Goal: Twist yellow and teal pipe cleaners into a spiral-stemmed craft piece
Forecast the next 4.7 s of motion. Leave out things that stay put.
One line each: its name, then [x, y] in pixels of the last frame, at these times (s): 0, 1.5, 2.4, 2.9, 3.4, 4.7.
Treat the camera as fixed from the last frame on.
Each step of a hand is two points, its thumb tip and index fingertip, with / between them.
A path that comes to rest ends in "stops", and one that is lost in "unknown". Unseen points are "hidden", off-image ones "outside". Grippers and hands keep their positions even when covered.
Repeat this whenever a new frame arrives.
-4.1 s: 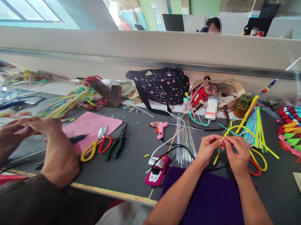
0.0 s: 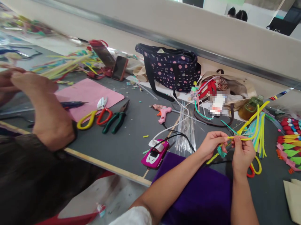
yellow and teal pipe cleaner craft piece: [229, 140] [227, 138] [229, 137] [228, 133] [227, 129] [225, 134]
left hand: [230, 140]/[228, 140] [226, 136]/[223, 138] [231, 139]/[228, 142] [228, 145]/[231, 146] [225, 140]/[226, 140] [225, 138]/[226, 137]
right hand: [236, 136]/[236, 139] [261, 141]/[257, 141] [251, 139]/[253, 132] [247, 138]/[256, 132] [247, 149]/[245, 148] [229, 140]/[230, 137]

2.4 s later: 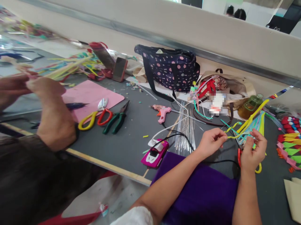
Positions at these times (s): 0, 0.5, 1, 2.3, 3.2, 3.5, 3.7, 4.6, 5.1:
yellow and teal pipe cleaner craft piece: [228, 136] [227, 132] [226, 128] [224, 133] [225, 136] [224, 137] [224, 136] [227, 140] [228, 141]
left hand: [229, 138]/[227, 141] [227, 144]/[230, 145] [224, 139]/[225, 139] [224, 137]/[225, 136] [223, 138]/[226, 138] [224, 135]/[224, 137] [226, 134]/[224, 136] [229, 138]/[225, 140] [231, 139]/[227, 141]
right hand: [250, 138]/[252, 131] [246, 136]/[255, 131] [246, 148]/[243, 146] [228, 139]/[229, 136] [224, 142]/[224, 140] [222, 143]/[221, 141] [224, 142]/[224, 141] [237, 136]/[237, 137] [238, 135]/[239, 137]

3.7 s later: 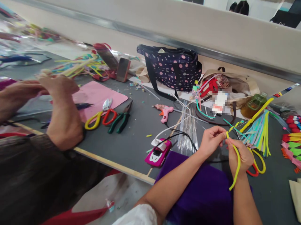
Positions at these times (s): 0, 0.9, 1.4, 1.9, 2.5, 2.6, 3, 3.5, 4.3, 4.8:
yellow and teal pipe cleaner craft piece: [228, 136] [231, 140] [231, 141] [231, 140] [228, 130] [229, 130] [231, 129] [232, 129] [224, 129] [221, 130]
left hand: [229, 134]/[227, 136] [232, 138]/[228, 139] [234, 139]/[231, 141] [234, 137]/[230, 140] [228, 132]/[225, 133] [228, 132]/[225, 134] [230, 137]/[231, 138] [229, 141]/[230, 141] [224, 132]/[224, 135] [222, 132]/[225, 130]
right hand: [227, 142]/[227, 141] [241, 135]/[241, 137] [242, 135]/[242, 137] [246, 136]/[245, 136] [273, 143]/[266, 140] [269, 140]/[264, 136] [245, 137]/[241, 131] [246, 137]/[246, 131] [260, 159]/[251, 156] [234, 159]/[231, 152]

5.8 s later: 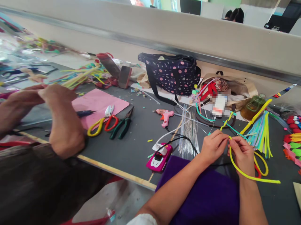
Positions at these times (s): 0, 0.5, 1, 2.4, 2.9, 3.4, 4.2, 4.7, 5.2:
yellow and teal pipe cleaner craft piece: [228, 135] [229, 137] [231, 136] [228, 134] [229, 132] [231, 135] [224, 131] [224, 131] [220, 129]
left hand: [227, 139]/[230, 139] [230, 139]/[231, 141] [233, 141]/[232, 142] [231, 146]/[229, 147] [232, 146]/[230, 148] [232, 145]/[230, 146] [226, 135]/[228, 135] [227, 135]/[226, 136] [222, 131]/[222, 133]
right hand: [230, 141]/[230, 141] [233, 143]/[231, 144] [234, 143]/[231, 142] [237, 143]/[233, 134] [234, 140]/[236, 133] [235, 143]/[246, 135] [238, 150]/[253, 155] [248, 144]/[259, 145] unknown

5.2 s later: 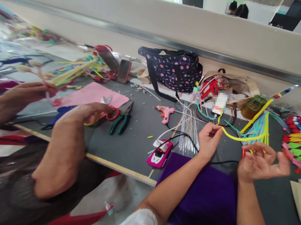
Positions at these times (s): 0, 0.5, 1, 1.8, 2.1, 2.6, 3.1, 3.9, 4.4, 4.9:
yellow and teal pipe cleaner craft piece: [222, 128] [230, 138] [229, 144] [231, 144] [230, 145] [226, 139] [230, 138] [227, 140] [226, 141] [227, 145]
left hand: [224, 129]/[223, 131] [234, 142]/[236, 136] [220, 129]/[211, 125] [239, 147]/[235, 143] [235, 142]/[233, 142] [228, 134]/[226, 134] [228, 135]/[229, 134] [234, 140]/[230, 138] [233, 138]/[229, 139] [234, 140]/[230, 140]

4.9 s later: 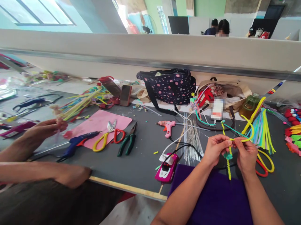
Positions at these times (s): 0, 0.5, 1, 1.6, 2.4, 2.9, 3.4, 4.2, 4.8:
yellow and teal pipe cleaner craft piece: [228, 147] [230, 148] [231, 147] [228, 142] [229, 138] [222, 136] [219, 136] [225, 139] [226, 139]
left hand: [233, 141]/[230, 142] [236, 148]/[234, 148] [235, 146]/[233, 149] [234, 144]/[232, 146] [234, 145]/[235, 147] [227, 138]/[229, 142] [223, 135]/[223, 139] [232, 142]/[233, 145] [231, 142]/[233, 143]
right hand: [235, 140]/[236, 140] [237, 142]/[236, 141] [247, 137]/[245, 140] [242, 137]/[241, 134] [245, 142]/[245, 137] [256, 148]/[251, 145] [259, 140]/[255, 139] [245, 142]/[240, 136] [234, 142]/[235, 142]

